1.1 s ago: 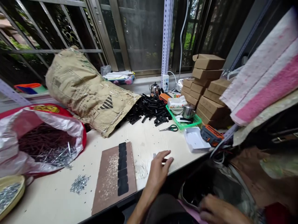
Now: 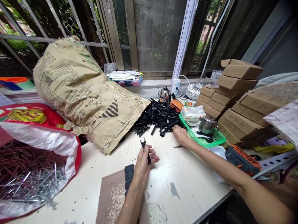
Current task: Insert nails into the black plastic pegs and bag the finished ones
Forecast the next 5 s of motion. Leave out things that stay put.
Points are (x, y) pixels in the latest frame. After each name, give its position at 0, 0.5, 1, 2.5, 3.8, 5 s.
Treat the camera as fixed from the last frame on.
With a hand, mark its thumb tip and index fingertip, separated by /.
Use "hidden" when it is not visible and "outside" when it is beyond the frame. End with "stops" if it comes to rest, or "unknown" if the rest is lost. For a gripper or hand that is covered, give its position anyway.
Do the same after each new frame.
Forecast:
bunch of black plastic pegs: (146, 151) (145, 149) (143, 149) (128, 149) outside outside
left hand: (150, 145)/(151, 146) (154, 149)/(152, 146) (152, 148)/(148, 144) (137, 144)/(133, 143) outside outside
right hand: (174, 131)/(171, 132) (166, 132)/(163, 133) (151, 129)/(153, 131) (145, 134)/(144, 133) unknown

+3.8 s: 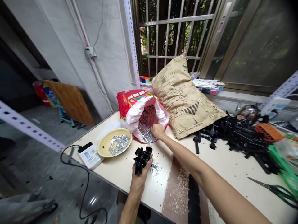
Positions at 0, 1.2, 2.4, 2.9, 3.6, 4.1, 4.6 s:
bunch of black plastic pegs: (142, 159) (151, 153) (135, 153) (138, 154) (136, 154) (145, 153) (137, 153)
left hand: (153, 159)/(151, 154) (162, 157)/(158, 151) (146, 154)/(141, 151) (147, 155)/(144, 151) (145, 155)/(141, 150) (149, 159)/(147, 149) (146, 154)/(141, 146)

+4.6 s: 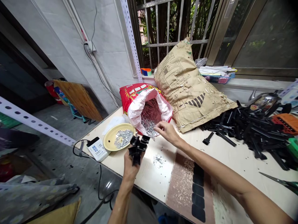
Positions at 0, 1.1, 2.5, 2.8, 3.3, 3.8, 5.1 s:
bunch of black plastic pegs: (138, 148) (142, 141) (139, 139) (146, 140) (140, 140) (138, 138) (147, 134)
left hand: (147, 148)/(142, 140) (151, 143)/(148, 139) (148, 142)/(144, 139) (154, 143)/(150, 142) (149, 143)/(146, 140) (147, 141)/(142, 139) (156, 136)/(152, 133)
right hand: (153, 130)/(154, 132) (153, 128)/(148, 127) (159, 120)/(157, 118) (146, 129)/(147, 129) (149, 123)/(147, 118) (157, 137)/(157, 138) (153, 132)/(151, 122)

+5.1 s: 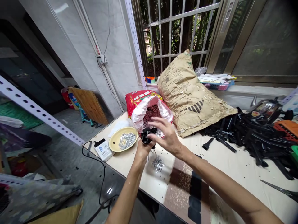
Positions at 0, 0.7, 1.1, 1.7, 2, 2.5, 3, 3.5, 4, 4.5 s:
bunch of black plastic pegs: (148, 136) (162, 131) (162, 127) (202, 140) stops
black plastic peg with nail: hidden hidden hidden hidden hidden hidden (215, 198) (200, 162) (200, 169) (210, 171)
left hand: (156, 138)/(153, 135) (165, 127)/(165, 127) (174, 130)/(169, 127) (198, 143)/(202, 138) (200, 148)/(202, 133) (205, 144)/(215, 131) (210, 183)/(227, 169) (167, 164)/(167, 164) (172, 157)/(173, 157) (180, 159)/(179, 157)
right hand: (152, 134)/(151, 125) (163, 137)/(162, 126) (166, 140)/(162, 132) (227, 155)/(219, 153) (252, 165)/(240, 155) (239, 150)/(231, 147) (204, 157)/(197, 155) (195, 159)/(191, 157) (184, 164)/(179, 160) (190, 163)/(188, 163)

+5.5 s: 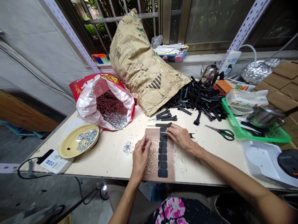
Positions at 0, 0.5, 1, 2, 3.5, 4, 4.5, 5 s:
black plastic peg with nail: (181, 134) (180, 138) (180, 144) (208, 148) stops
black plastic peg with nail: (163, 125) (163, 125) (163, 125) (162, 126) (162, 139) (167, 139) (167, 141) (169, 138)
left hand: (150, 142)/(149, 135) (148, 144)/(149, 137) (148, 144)/(148, 136) (127, 146)/(129, 141) (135, 138)/(137, 138) (142, 139)/(142, 137) (143, 139)/(143, 138) (146, 138)/(145, 137)
right hand: (167, 132)/(166, 133) (169, 146)/(170, 151) (166, 150)/(167, 147) (154, 126)/(157, 127) (145, 140)/(140, 139) (149, 140)/(149, 141) (150, 140)/(150, 141) (152, 139)/(152, 141)

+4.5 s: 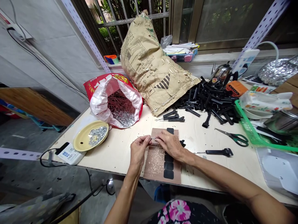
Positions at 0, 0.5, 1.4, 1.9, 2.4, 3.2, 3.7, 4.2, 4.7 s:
black plastic peg with nail: (174, 142) (177, 139) (180, 140) (180, 140) (179, 142) (175, 141) (193, 131) (190, 150) (190, 150)
left hand: (151, 138)/(151, 137) (153, 138)/(152, 136) (156, 138)/(155, 138) (155, 138)/(155, 137) (155, 138)/(154, 137) (157, 138)/(157, 137) (157, 148)/(156, 138) stops
right hand: (157, 139)/(157, 141) (159, 138)/(159, 140) (161, 139)/(163, 140) (162, 139)/(163, 141) (161, 139)/(161, 141) (163, 140)/(161, 141) (177, 135)/(176, 137) (174, 145)/(171, 140) (173, 149)/(173, 152)

